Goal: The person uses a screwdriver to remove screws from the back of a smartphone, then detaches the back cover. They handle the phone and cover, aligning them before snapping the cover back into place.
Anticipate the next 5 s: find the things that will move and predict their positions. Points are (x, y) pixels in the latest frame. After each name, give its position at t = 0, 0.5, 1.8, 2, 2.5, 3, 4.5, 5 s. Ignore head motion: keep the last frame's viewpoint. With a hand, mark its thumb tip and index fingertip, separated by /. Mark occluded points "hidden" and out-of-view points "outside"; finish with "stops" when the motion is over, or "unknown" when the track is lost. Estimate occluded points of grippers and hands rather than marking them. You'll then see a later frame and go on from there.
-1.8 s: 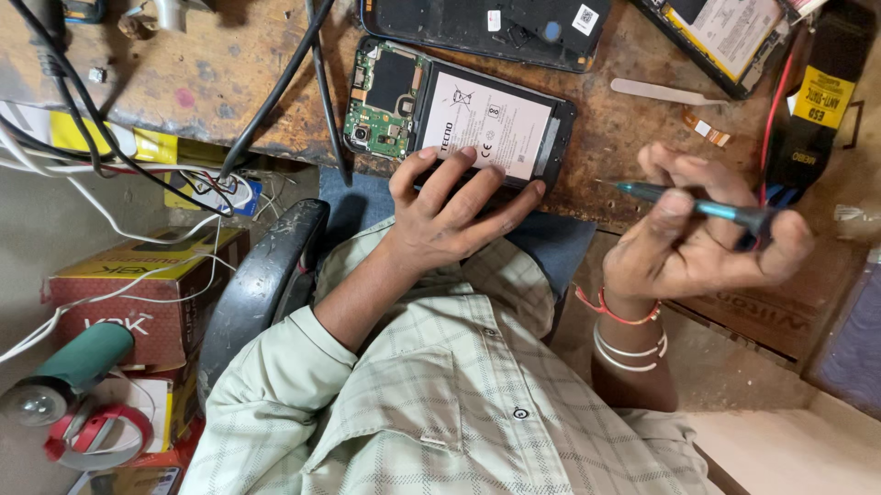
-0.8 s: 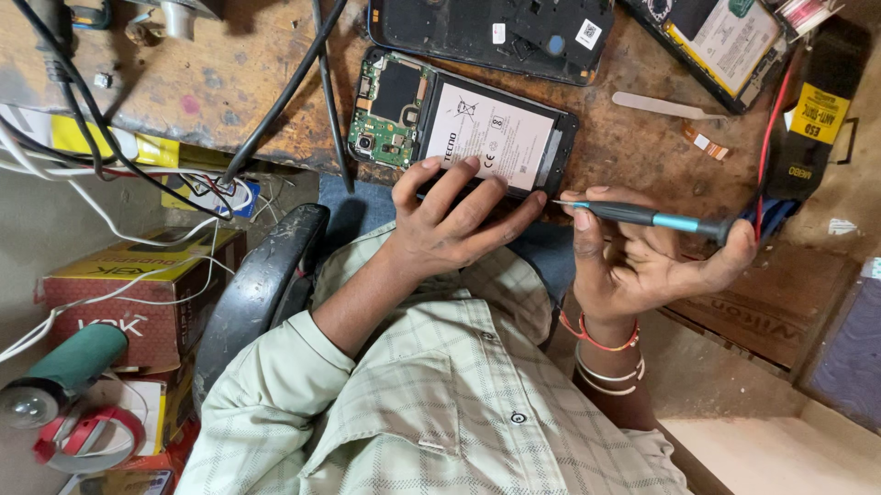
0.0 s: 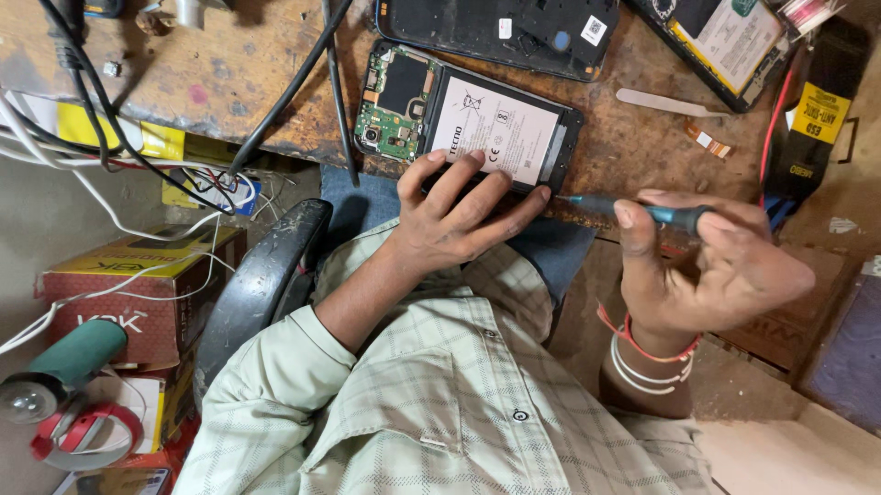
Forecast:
black and teal precision screwdriver: (641, 212) (638, 198) (636, 188) (653, 164) outside hidden (650, 145) (630, 151)
right hand: (630, 203)/(727, 222) (606, 201)/(724, 198) (593, 209)/(712, 189) (623, 168)/(741, 141) outside unknown

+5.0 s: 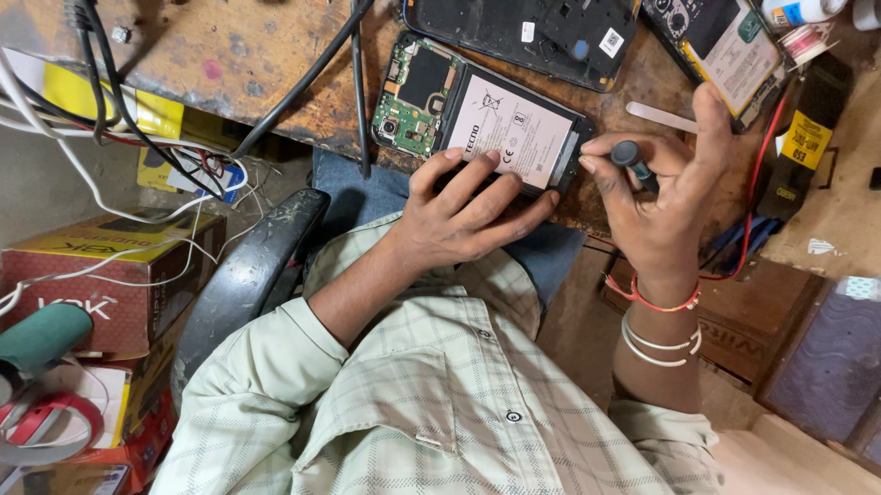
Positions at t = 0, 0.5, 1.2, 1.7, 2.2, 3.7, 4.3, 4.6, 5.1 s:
black and teal precision screwdriver: (637, 166) (734, 159) (695, 163) (692, 160) (689, 153) (667, 153) (661, 136) (668, 134) (667, 130)
right hand: (590, 156)/(704, 100) (718, 164)/(838, 131) (651, 160)/(798, 180) (643, 160)/(789, 174) (640, 154)/(785, 171) (654, 158)/(751, 160) (634, 152)/(750, 135) (635, 138)/(758, 128) (638, 137)/(763, 123)

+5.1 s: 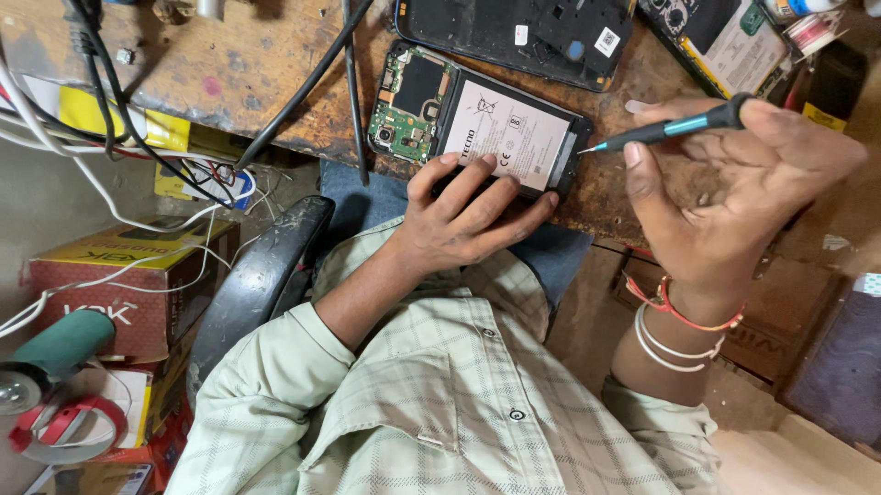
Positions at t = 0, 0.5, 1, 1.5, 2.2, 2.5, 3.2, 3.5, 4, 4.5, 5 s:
black and teal precision screwdriver: (665, 129) (689, 45) (541, 18) outside outside outside (634, 204) (659, 196) (618, 227) (588, 238) (577, 248)
left hand: (521, 205)/(554, 198) (519, 205)/(555, 197) (517, 208)/(552, 197) (518, 207)/(552, 198) (513, 208)/(549, 199) (510, 209)/(550, 196) (510, 209)/(520, 209) (517, 206)/(544, 208) (515, 204)/(541, 208) (510, 209)/(519, 216) (514, 207)/(519, 217)
right hand: (637, 136)/(767, 120) (643, 60)/(718, 7) (558, 24)/outside (585, 15)/outside (557, 6)/outside outside (610, 201)/(728, 151) (632, 195)/(733, 162) (581, 203)/(699, 174) (574, 211)/(647, 200) (554, 208)/(629, 198)

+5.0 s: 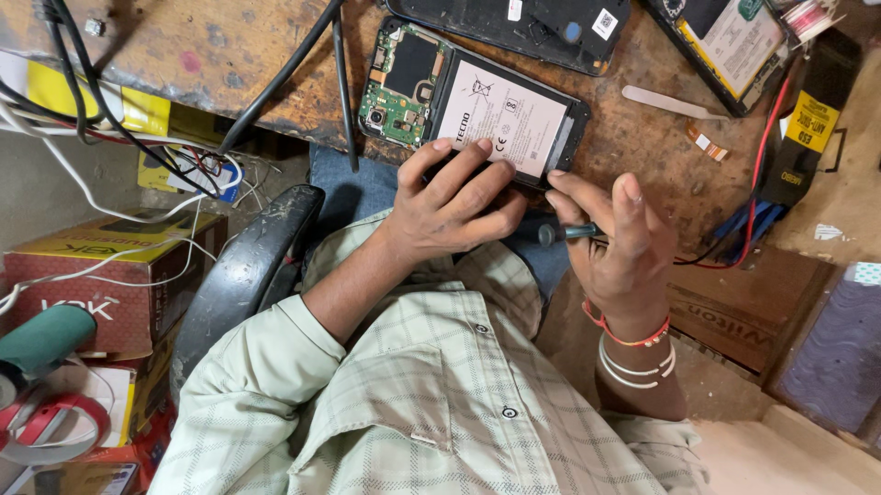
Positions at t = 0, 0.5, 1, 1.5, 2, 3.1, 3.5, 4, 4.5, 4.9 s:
opened Tecno smartphone: (474, 103) (471, 103) (472, 105) (474, 106) (474, 103) (475, 102) (476, 104) (473, 103) (478, 105) (490, 113)
black and teal precision screwdriver: (575, 231) (704, 181) (695, 198) (647, 196) (632, 204) (629, 186) (633, 185) (614, 189) (649, 162) (611, 178)
left hand: (510, 194)/(515, 203) (518, 198)/(540, 198) (515, 194)/(544, 192) (515, 197)/(542, 196) (517, 195)/(550, 194) (527, 198)/(554, 188) (528, 199)/(551, 190) (522, 200)/(548, 191) (525, 210)/(559, 205) (507, 240)/(525, 231)
right hand: (551, 193)/(630, 175) (695, 175)/(820, 192) (639, 193)/(793, 219) (600, 201)/(746, 205) (605, 206)/(718, 213) (601, 192)/(715, 197) (592, 195)/(711, 190) (580, 192)/(687, 195) (665, 140)/(745, 87) (529, 214)/(624, 105)

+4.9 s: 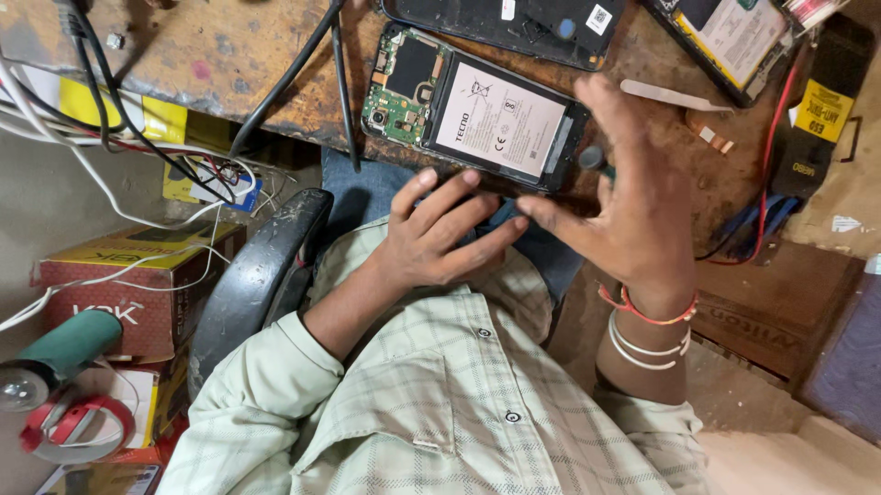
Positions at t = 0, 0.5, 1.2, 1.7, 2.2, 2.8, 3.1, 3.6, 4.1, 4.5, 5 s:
opened Tecno smartphone: (475, 107) (445, 177) (481, 216) (501, 229) (497, 234) (498, 253) (502, 257) (497, 248) (466, 191) (483, 162) (495, 139)
black and teal precision screwdriver: (600, 164) (573, 241) (625, 30) (683, 95) (627, 184) (583, 236) (617, 230) (602, 238) (533, 291) (552, 279) (559, 256)
black motherboard cover with QR sticker: (582, 25) (582, 25) (562, 31) (549, 92) (533, 163) (515, 203) (517, 218) (504, 200) (427, 136) (423, 132) (432, 114)
left hand: (505, 234)/(519, 224) (465, 218)/(459, 189) (483, 255)/(480, 207) (493, 257)/(497, 216) (489, 239)/(492, 195) (467, 209)/(474, 228) (464, 220)/(473, 237) (449, 212)/(469, 223) (385, 187)/(413, 200) (406, 186)/(422, 201) (426, 174)/(440, 192)
right hand: (523, 206)/(605, 88) (508, 299)/(561, 183) (575, 68)/(607, 23) (645, 19)/(650, 3) (553, 201)/(586, 128) (529, 235)/(559, 171) (551, 221)/(558, 222) (551, 223)/(569, 194) (477, 278)/(519, 223) (515, 238)/(536, 210) (529, 211)/(547, 187)

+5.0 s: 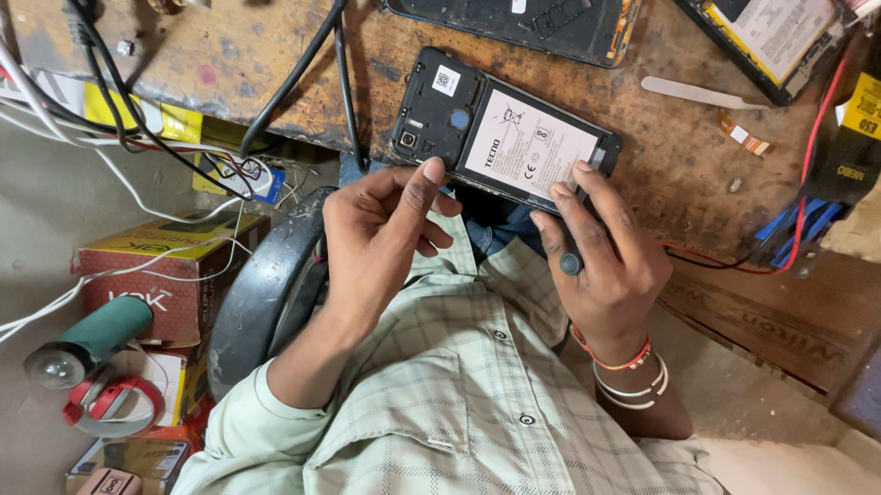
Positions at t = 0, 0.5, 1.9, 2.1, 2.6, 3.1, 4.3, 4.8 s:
opened Tecno smartphone: (505, 135) (511, 134) (500, 108) (491, 104) (498, 122) (514, 135) stops
black and teal precision screwdriver: (570, 261) (575, 256) (532, 147) (514, 162) (514, 179) (695, 153) (656, 142) (654, 141)
black motherboard cover with QR sticker: (438, 109) (442, 112) (444, 93) (439, 90) (446, 97) (458, 111) stops
left hand: (430, 171)/(447, 190) (470, 195)/(442, 184) (412, 122)/(440, 109) (412, 123)/(440, 102) (416, 136)/(443, 104) (437, 151)/(464, 131) (450, 155)/(485, 134) (449, 163)/(485, 139)
right hand: (540, 212)/(559, 188) (542, 212)/(564, 185) (513, 111)/(509, 89) (501, 121)/(477, 110) (513, 137)/(482, 123) (589, 157)/(622, 137) (595, 147)/(745, 162) (594, 145)/(747, 165)

